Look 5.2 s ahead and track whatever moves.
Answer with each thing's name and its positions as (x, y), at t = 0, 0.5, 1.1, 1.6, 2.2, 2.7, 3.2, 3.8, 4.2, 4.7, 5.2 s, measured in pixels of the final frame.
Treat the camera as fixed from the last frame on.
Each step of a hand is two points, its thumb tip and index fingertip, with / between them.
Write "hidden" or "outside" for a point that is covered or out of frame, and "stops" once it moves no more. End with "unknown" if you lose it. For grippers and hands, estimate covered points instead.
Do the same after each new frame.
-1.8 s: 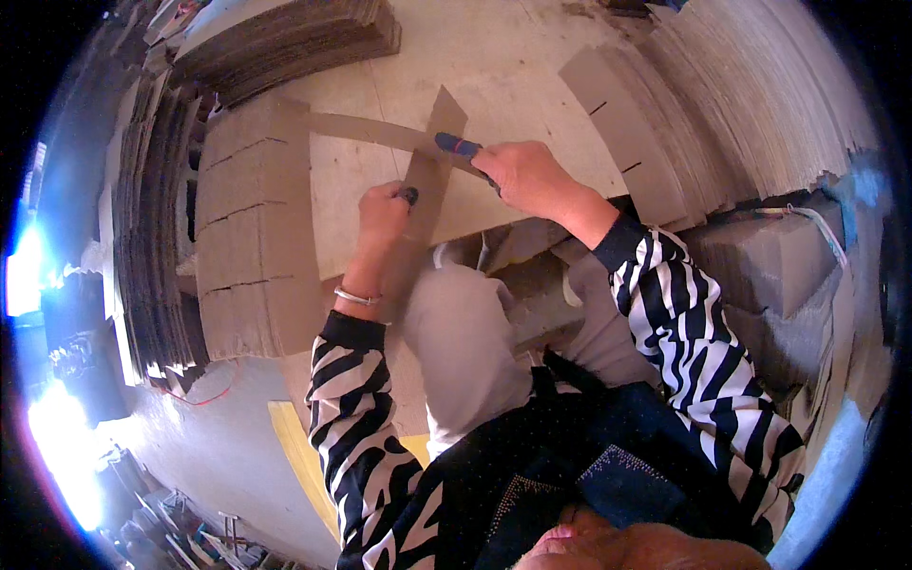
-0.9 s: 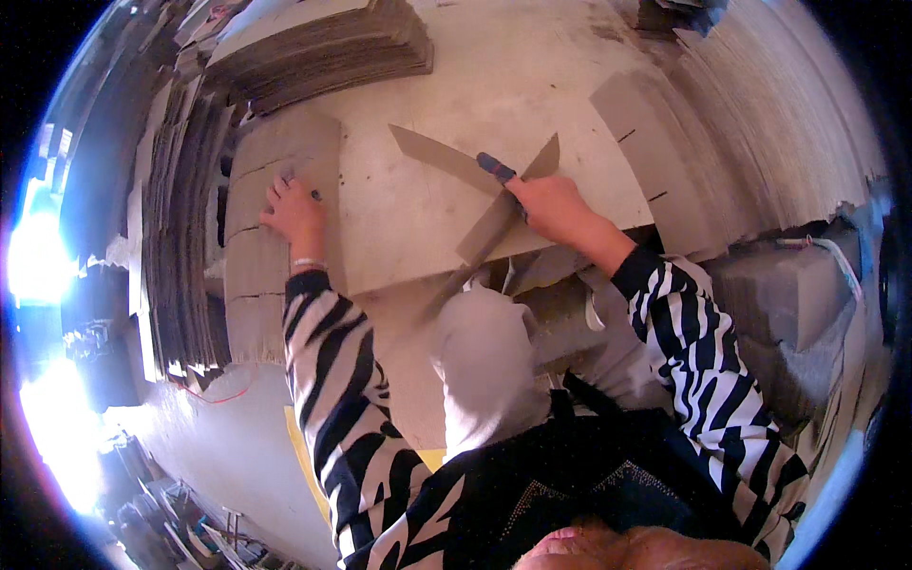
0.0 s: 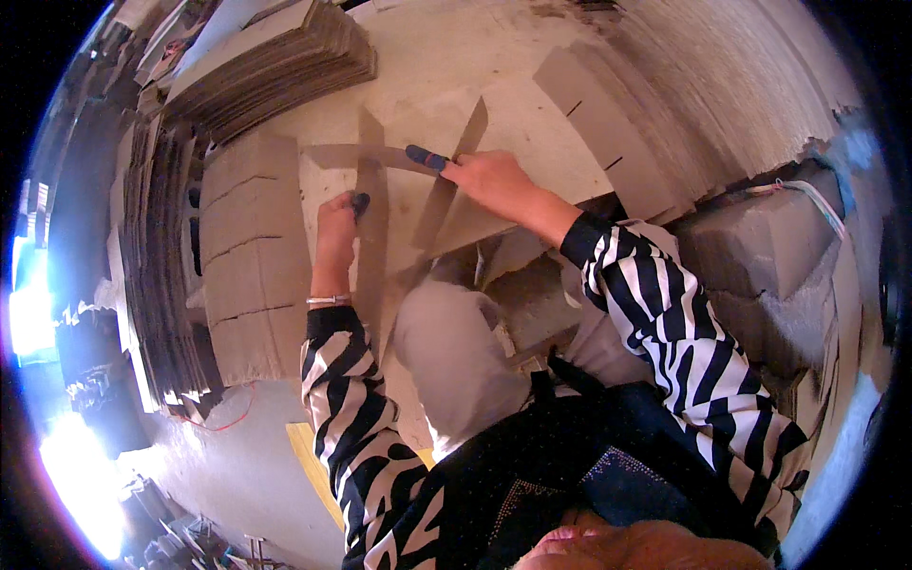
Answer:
short slotted cardboard strip: (392, 158) (444, 134) (461, 155) (457, 143) (453, 129) (488, 105) (486, 106) (480, 97) (481, 100) (468, 101) (486, 109)
long slotted cardboard strip: (433, 217) (454, 200) (455, 210) (432, 220) (420, 235) (467, 185) (463, 196) (458, 193) (464, 190) (452, 190) (465, 190)
long slotted cardboard strip: (372, 235) (397, 188) (393, 209) (377, 200) (366, 216) (393, 171) (397, 175) (391, 168) (395, 171) (387, 163) (407, 162)
short slotted cardboard strip: hidden hidden (604, 132) (496, 75) (374, 238) (403, 222) (401, 217) (402, 217) (408, 219) (403, 223) (433, 229)
left hand: (352, 206)/(364, 193) (386, 185)/(371, 155) (343, 326)/(333, 309) (338, 261)/(333, 241) (333, 264)/(328, 258) (412, 251)/(408, 236) (357, 232)/(349, 217) (357, 234)/(355, 228) (361, 235)/(357, 223) (352, 238)/(345, 227) (372, 216)/(362, 197)
right hand: (468, 179)/(445, 169) (488, 159)/(479, 148) (652, 184)/(659, 164) (576, 137)/(578, 105) (458, 244)/(441, 225) (468, 236)/(451, 225) (496, 260)/(483, 248) (502, 252)/(482, 239) (500, 247)/(482, 236) (478, 248)/(464, 236) (676, 189)/(682, 159)

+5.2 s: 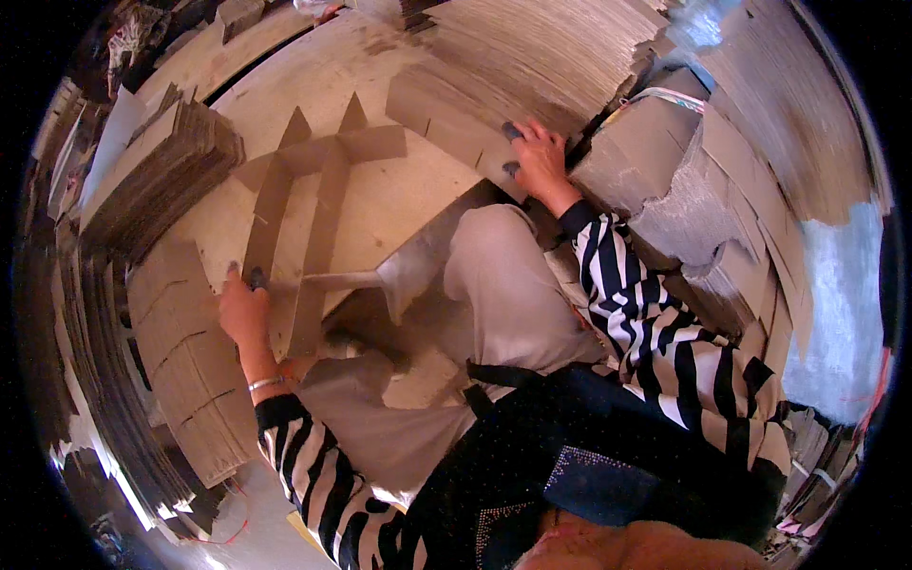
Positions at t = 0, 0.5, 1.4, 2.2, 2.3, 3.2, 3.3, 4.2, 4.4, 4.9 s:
long slotted cardboard strip: (322, 235) (310, 278) (313, 273) (314, 248) (314, 254) hidden hidden hidden hidden hidden
long slotted cardboard strip: (265, 228) (256, 269) (252, 264) (250, 271) (247, 279) hidden hidden hidden hidden hidden
short slotted cardboard strip: (306, 281) (298, 292) (292, 298) (275, 301) (268, 310) hidden hidden hidden hidden hidden
short slotted cardboard strip: hidden (289, 224) (273, 227) (272, 222) (271, 228) hidden hidden hidden hidden hidden
short slotted cardboard strip: (456, 125) (278, 180) (282, 186) (282, 186) (282, 186) (260, 213) (254, 182) (290, 187) (275, 190) (265, 211)
assembled cardboard divider: hidden hidden hidden hidden hidden (332, 262) (300, 255) (77, 421) (79, 429) hidden
left hand: (250, 287)/(237, 273) (249, 295)/(241, 278) (247, 294)/(236, 274) (308, 274)/(302, 244) (302, 280)/(297, 248) (343, 279)/(313, 250) (313, 293)/(282, 260) (95, 434)/(82, 418) (99, 404)/(86, 394) (182, 330)/(166, 323)
right hand: (517, 159)/(513, 130) (343, 169)/(352, 164) (353, 219)/(336, 213) (356, 203)/(342, 199) (352, 209)/(335, 204) (325, 196)/(329, 191) (324, 169)/(322, 165) (375, 198)/(361, 185) (365, 195)/(347, 182) (353, 219)/(332, 209)

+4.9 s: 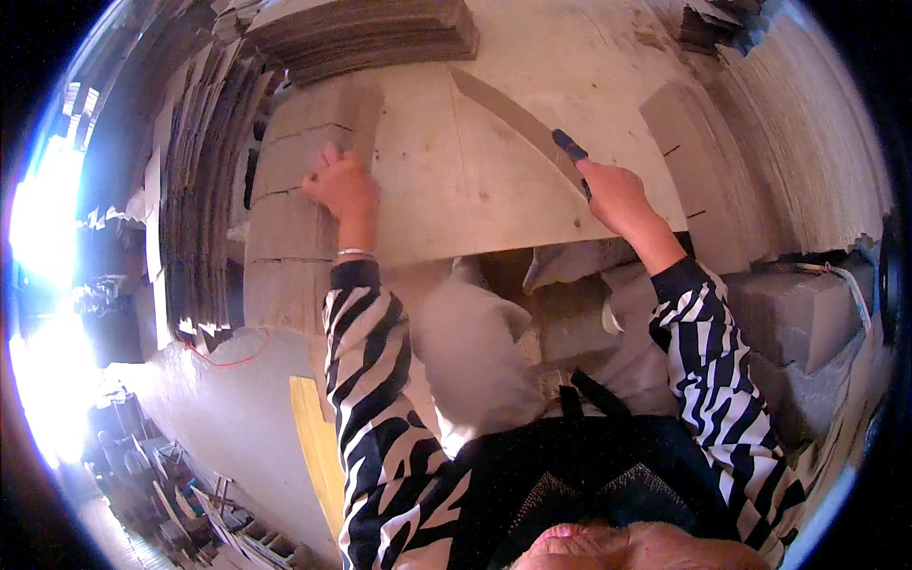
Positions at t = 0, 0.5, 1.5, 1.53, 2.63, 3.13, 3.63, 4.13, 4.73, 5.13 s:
short slotted cardboard strip: (530, 128) (483, 116) (499, 152) (496, 151) (473, 167) (548, 143) (559, 107) (564, 104) (570, 100) (573, 99)
long slotted cardboard strip: (311, 192) (300, 198) (496, 225) (504, 224) (496, 234) (520, 216) (506, 197) (503, 205) (490, 220) (524, 182)
long slotted cardboard strip: hidden hidden (326, 204) (326, 204) (426, 221) (470, 202) (469, 184) (457, 182) (448, 193) (458, 155)
short slotted cardboard strip: hidden hidden hidden hidden hidden (686, 164) (644, 107) (559, 69) (480, 177) (479, 188)
short slotted cardboard strip: hidden hidden hidden hidden hidden hidden hidden (526, 116) (558, 130) (558, 130)
left hand: (357, 172)/(344, 156) (335, 174)/(332, 164) (483, 200)/(484, 192) (463, 190)/(458, 179) (421, 188)/(426, 184) (378, 295)/(368, 271) (431, 218)/(427, 208) (432, 217)/(415, 192) (426, 204)/(418, 193) (477, 242)/(476, 231)
right hand: (597, 189)/(582, 167) (562, 185)/(550, 172) (565, 190)/(550, 169) (565, 190)/(549, 169) (547, 201)/(533, 188) (678, 190)/(697, 153) (693, 174)/(707, 171) (590, 134)/(602, 128) (553, 204)/(526, 179) (542, 226)/(529, 213)

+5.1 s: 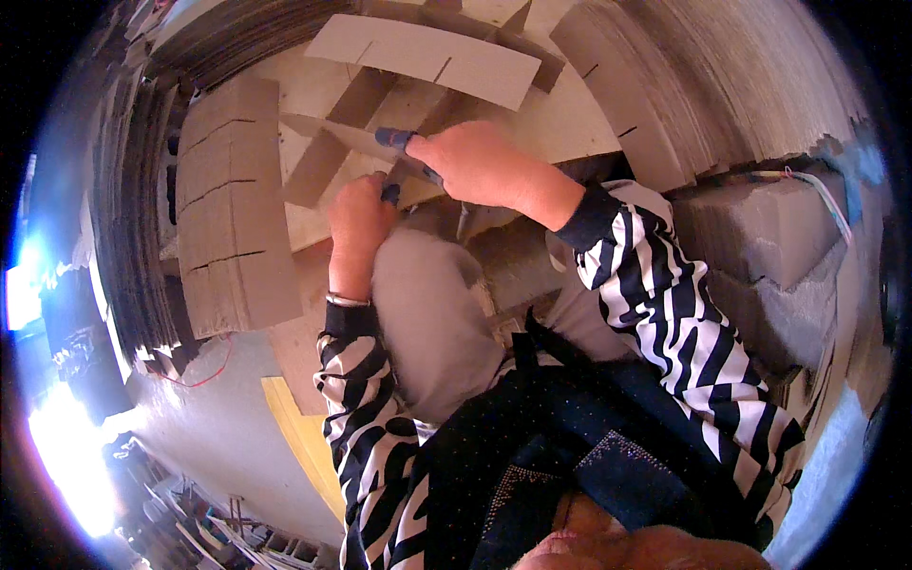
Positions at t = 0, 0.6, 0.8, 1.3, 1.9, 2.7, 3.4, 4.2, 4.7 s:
short slotted cardboard strip: (467, 28) (475, 26) (449, 27) (456, 27) (455, 28) (461, 31) hidden hidden hidden
long slotted cardboard strip: (428, 125) (450, 128) (427, 137) (429, 143) (433, 143) (452, 121) hidden hidden hidden
long slotted cardboard strip: (349, 114) (364, 111) (354, 113) (362, 106) (369, 104) (386, 93) hidden hidden hidden
short slotted cardboard strip: (363, 141) (384, 149) (392, 165) (386, 162) (381, 162) (412, 177) hidden hidden hidden
short slotted cardboard strip: (423, 57) (423, 57) (409, 58) (419, 57) (430, 56) (439, 99) hidden hidden hidden
assembled cardboard divider: hidden hidden hidden hidden hidden (426, 108) (52, 249) hidden hidden
short slotted cardboard strip: hidden hidden hidden hidden hidden hidden (604, 71) (477, 34) (366, 62)
long slotted cardboard strip: hidden hidden hidden hidden hidden hidden hidden (228, 198) (282, 179)
left hand: (385, 199)/(383, 188) (399, 191)/(397, 183) (359, 150)/(349, 133) (347, 133)/(338, 125) (351, 132)/(345, 126) (379, 152)/(359, 139) (73, 261)/(60, 243) (241, 162)/(228, 153) (285, 158)/(287, 149)
right hand: (441, 166)/(425, 155) (479, 156)/(471, 147) (494, 73)/(498, 55) (475, 67)/(487, 47) (509, 80)/(500, 64) (512, 88)/(512, 85) (648, 122)/(664, 108) (569, 81)/(561, 62) (474, 114)/(459, 101)

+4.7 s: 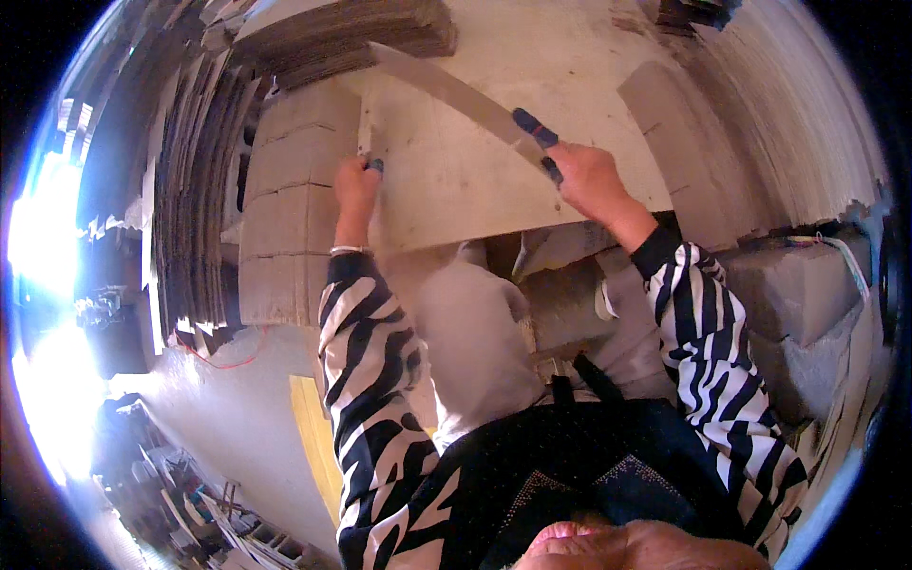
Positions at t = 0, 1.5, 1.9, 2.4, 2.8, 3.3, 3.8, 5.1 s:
short slotted cardboard strip: (470, 103) (454, 124) (468, 120) (489, 128) (519, 130) (539, 83) (541, 76) (549, 76)
long slotted cardboard strip: (363, 192) (481, 205) (491, 198) (497, 203) (496, 205) (491, 174) (480, 191) (513, 151)
long slotted cardboard strip: (292, 207) (410, 201) (427, 204) (446, 181) (441, 191) (445, 158) (431, 173) (449, 132)
short slotted cardboard strip: hidden hidden hidden hidden (659, 137) (610, 56) (466, 137) (446, 151)
left hand: (372, 173)/(374, 166) (400, 176)/(410, 166) (412, 166)/(426, 161) (443, 181)/(437, 156) (391, 280)/(377, 248) (408, 214)/(404, 198) (403, 198)/(400, 187) (467, 216)/(465, 193)
right hand: (559, 168)/(547, 154) (542, 173)/(525, 158) (549, 165)/(530, 152) (573, 164)/(555, 147) (683, 182)/(697, 146) (680, 118)/(683, 99) (525, 143)/(515, 128) (510, 188)/(492, 171)

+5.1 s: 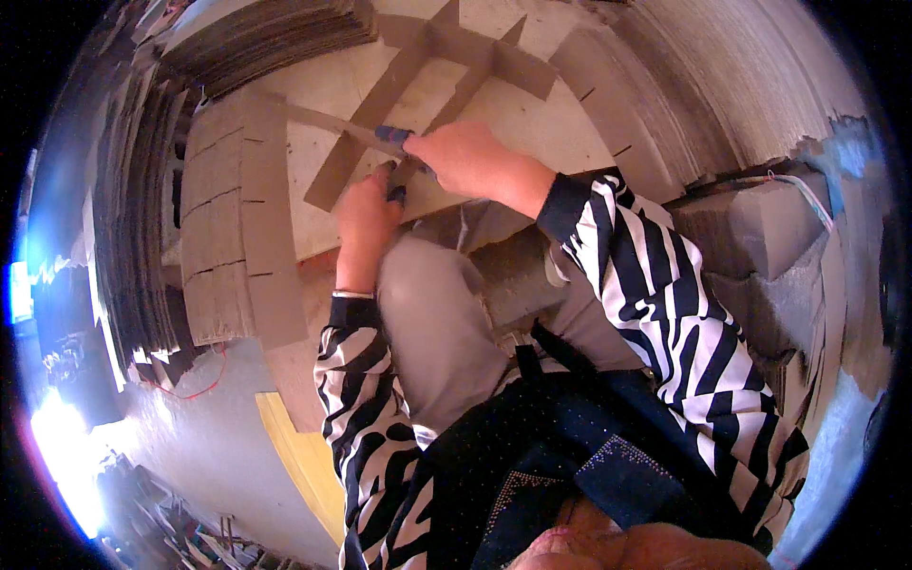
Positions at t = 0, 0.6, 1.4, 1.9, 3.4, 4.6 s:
short slotted cardboard strip: (467, 47) (471, 43) (463, 53) (467, 75) hidden hidden
long slotted cardboard strip: (436, 128) (444, 141) (442, 137) (437, 153) hidden hidden
long slotted cardboard strip: (368, 117) (390, 119) (370, 123) (372, 127) hidden hidden
short slotted cardboard strip: (363, 135) (386, 145) (383, 159) (389, 197) hidden hidden
short slotted cardboard strip: hidden hidden (602, 112) (619, 66) hidden hidden
short slotted cardboard strip: hidden hidden hidden hidden (616, 106) (549, 37)
left hand: (394, 200)/(390, 177) (351, 165)/(347, 155) (331, 167)/(323, 157) (347, 152)/(342, 150) (415, 173)/(397, 152) (194, 190)/(184, 177)
right hand: (434, 164)/(414, 149) (468, 180)/(449, 168) (477, 178)/(463, 151) (648, 124)/(650, 104) (506, 120)/(501, 116) (607, 117)/(602, 96)

